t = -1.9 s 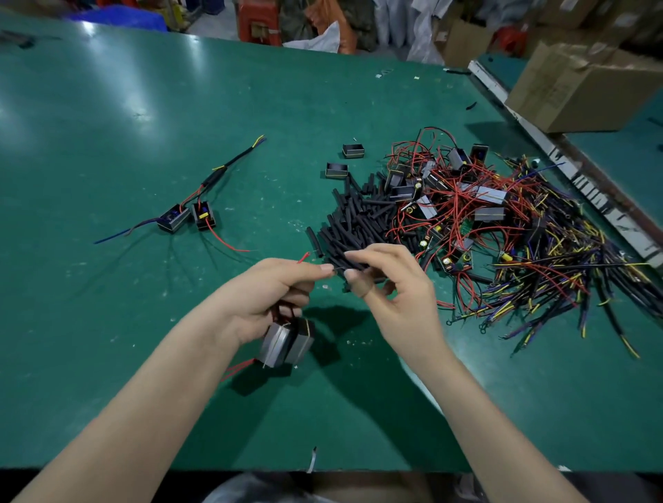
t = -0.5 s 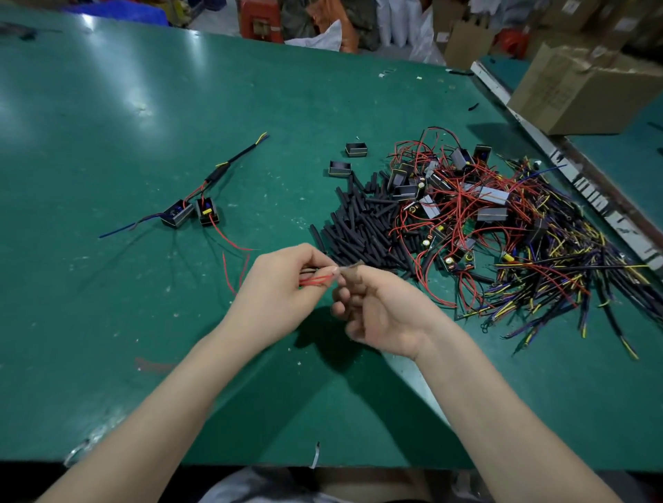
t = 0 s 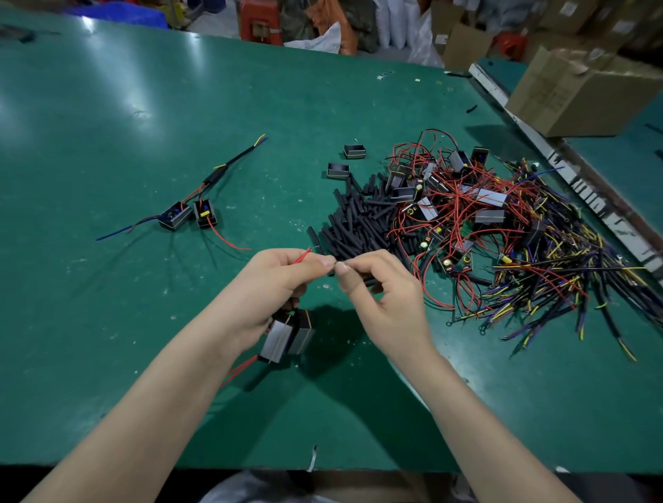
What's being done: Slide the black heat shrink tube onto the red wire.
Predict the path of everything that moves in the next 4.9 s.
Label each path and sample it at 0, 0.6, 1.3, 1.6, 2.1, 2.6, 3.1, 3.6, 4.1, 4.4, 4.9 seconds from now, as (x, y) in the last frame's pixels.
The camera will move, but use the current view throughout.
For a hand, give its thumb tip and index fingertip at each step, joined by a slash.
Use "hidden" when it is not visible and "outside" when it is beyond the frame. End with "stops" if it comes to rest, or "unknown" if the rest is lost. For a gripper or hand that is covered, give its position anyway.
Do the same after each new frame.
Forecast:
pair of small black-and-silver modules with red wires: (286, 336) (276, 326) (281, 332) (293, 358) (281, 336) (281, 359) (300, 304) (291, 352) (308, 316) (296, 334) (300, 346)
left hand: (333, 260)/(336, 272) (327, 254)/(326, 268) (335, 260)/(326, 275) (349, 278)/(329, 277) (340, 267)/(323, 281) (349, 296)/(338, 296) (343, 286)/(340, 292) (352, 283)/(321, 287) (348, 295)/(338, 298) (345, 282)/(338, 292) (354, 277)/(352, 294)
right hand: (342, 265)/(339, 273) (341, 262)/(333, 260) (354, 261)/(349, 254) (361, 264)/(361, 269) (360, 273)/(356, 264) (360, 283)/(360, 281) (344, 284)/(350, 295) (364, 278)/(363, 273) (345, 297)/(355, 306) (358, 279)/(355, 278) (363, 270)/(357, 289)

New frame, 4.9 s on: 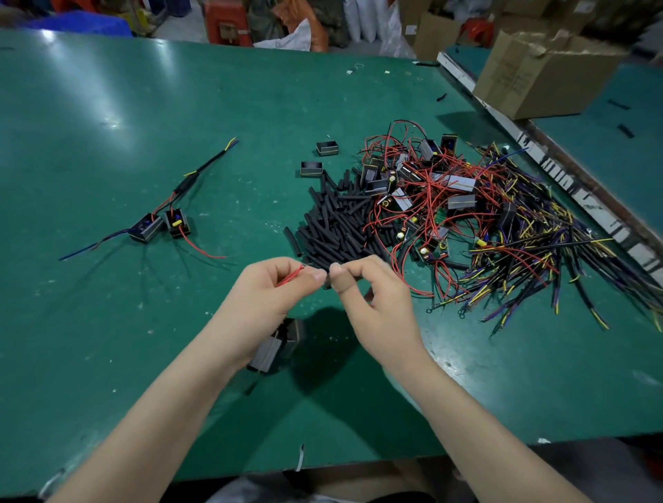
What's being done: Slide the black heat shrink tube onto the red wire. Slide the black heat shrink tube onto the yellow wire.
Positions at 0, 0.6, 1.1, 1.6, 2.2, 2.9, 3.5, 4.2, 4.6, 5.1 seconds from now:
pair of small black-and-silver modules with red wires: (276, 344) (258, 338) (274, 310) (256, 349) (292, 307) (282, 330) (288, 325) (270, 313) (275, 313) (278, 309)
black cable with yellow and purple wires: hidden hidden hidden hidden hidden (525, 289) (416, 271) (329, 295) (322, 299) (333, 291)
left hand: (325, 271)/(323, 288) (306, 264)/(305, 277) (309, 281)/(306, 289) (308, 270)/(305, 286) (323, 290)/(323, 292) (324, 272)/(310, 238) (314, 260)/(318, 259) (277, 231)/(289, 242) (303, 244)/(301, 257) (301, 242)/(295, 231)
right hand: (333, 264)/(330, 283) (321, 273)/(317, 270) (312, 292)/(320, 295) (320, 281)/(318, 277) (331, 289)/(328, 298) (513, 291)/(539, 285) (401, 278)/(431, 265) (331, 319)/(331, 296) (323, 288)/(323, 274) (319, 264)/(322, 247)

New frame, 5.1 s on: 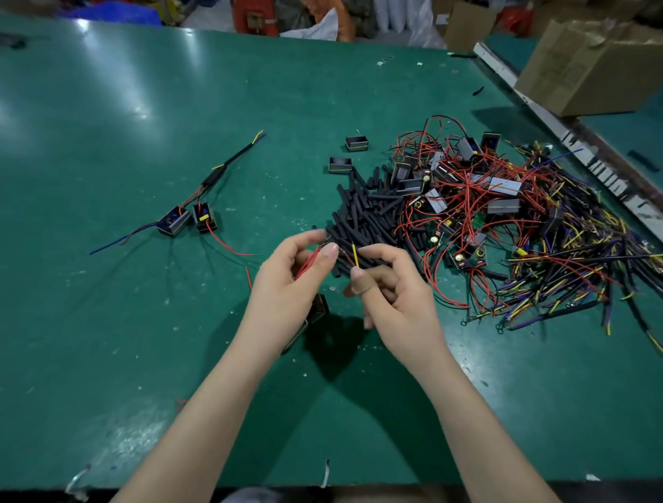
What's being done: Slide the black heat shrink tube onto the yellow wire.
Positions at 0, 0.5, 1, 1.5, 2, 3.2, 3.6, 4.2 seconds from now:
pair of small black-and-silver modules with red wires: (309, 316) (320, 310) (304, 303) (309, 300) (306, 331) (286, 340) (284, 345) (283, 333)
black cable with yellow and purple wires: (368, 301) (379, 295) (380, 296) (380, 296) (383, 301) (382, 295) (376, 293) (385, 290)
left hand: (336, 247)/(329, 234) (336, 263)/(354, 277) (349, 274)/(355, 264) (349, 275)/(354, 261) (354, 273)/(357, 261) (342, 274)/(347, 284) (343, 283)/(341, 291) (334, 276)/(333, 287)
right hand: (354, 271)/(358, 253) (360, 272)/(351, 256) (359, 278)/(351, 267) (358, 272)/(347, 284) (363, 276)/(352, 275) (356, 279)/(361, 274) (347, 280)/(349, 283) (342, 275)/(337, 283)

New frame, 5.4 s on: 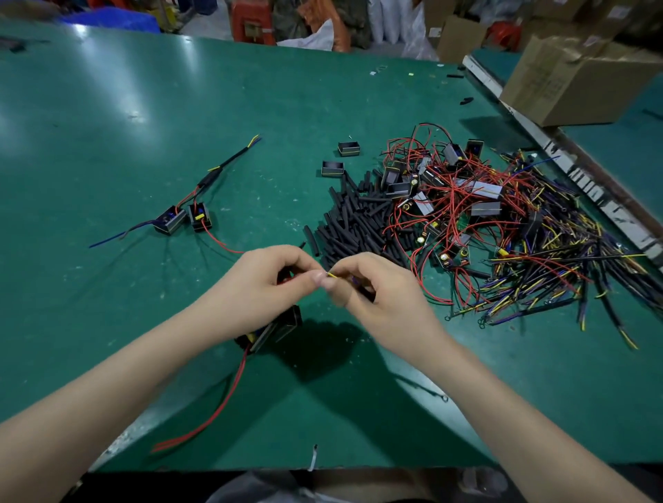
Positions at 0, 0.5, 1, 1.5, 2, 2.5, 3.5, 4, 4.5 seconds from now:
pair of small black-and-silver modules with red wires: (269, 330) (272, 347) (274, 340) (278, 324) (273, 334) (268, 317) (280, 328) (279, 342) (276, 342)
black cable with yellow and purple wires: (367, 292) (371, 302) (381, 304) (408, 345) (373, 298) (393, 332) (392, 308) (392, 320) (393, 291)
left hand: (327, 271)/(322, 281) (334, 271)/(319, 306) (336, 287)/(326, 305) (330, 288)/(321, 291) (328, 276)/(313, 297) (321, 277)/(311, 278) (321, 272)/(328, 277) (334, 288)/(347, 302) (347, 290)/(352, 293)
right hand: (325, 278)/(330, 280) (332, 284)/(326, 274) (340, 281)/(340, 291) (326, 289)/(328, 309) (331, 273)/(328, 263) (328, 283)/(326, 293) (370, 265)/(364, 239) (362, 278)/(350, 289) (360, 294)/(356, 283)

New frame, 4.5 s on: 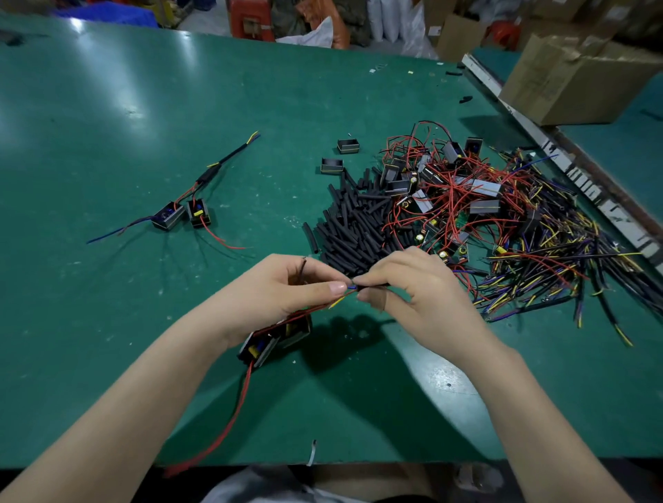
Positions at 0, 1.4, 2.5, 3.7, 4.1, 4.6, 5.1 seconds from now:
pair of small black-and-silver modules with red wires: (273, 339) (255, 348) (249, 361) (276, 359) (273, 357) (284, 356) (280, 357)
left hand: (346, 287)/(350, 291) (332, 296)/(328, 295) (338, 304)/(338, 302) (348, 295)/(348, 306) (346, 304)/(342, 301) (350, 289)/(352, 295) (348, 283)/(349, 293)
right hand: (359, 291)/(354, 281) (352, 280)/(344, 277) (350, 293)/(341, 291) (354, 276)/(347, 279) (353, 284)/(351, 271) (353, 289)/(353, 269) (353, 290)/(357, 277)

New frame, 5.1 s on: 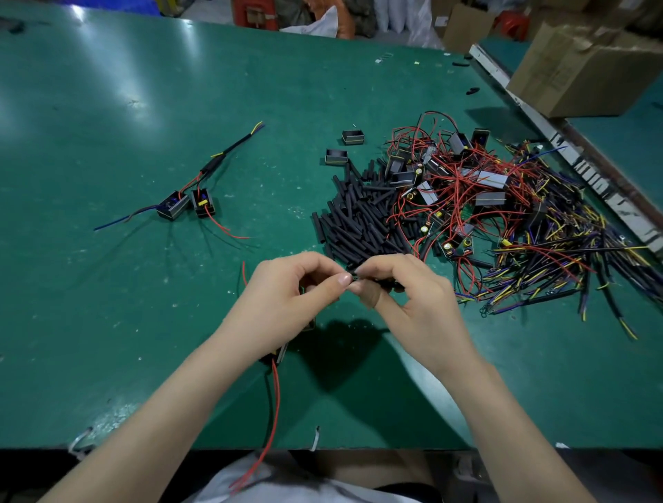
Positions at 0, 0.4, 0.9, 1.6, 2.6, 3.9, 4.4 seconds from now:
pair of small black-and-silver modules with red wires: (282, 347) (292, 336) (281, 351) (260, 341) (252, 345) (268, 344) (271, 336)
black cable with yellow and purple wires: (392, 285) (384, 281) (387, 282) (385, 300) (383, 305) (397, 323) (396, 317)
left hand: (350, 276)/(351, 285) (347, 267)/(350, 274) (346, 269)/(347, 276) (346, 288)/(338, 287) (342, 299)/(338, 287) (345, 285)/(342, 299) (336, 291)/(343, 294)
right hand: (355, 282)/(359, 269) (355, 272)/(346, 253) (357, 273)/(346, 264) (353, 289)/(341, 291) (342, 291)/(338, 302) (350, 311)/(351, 318) (350, 295)/(351, 298)

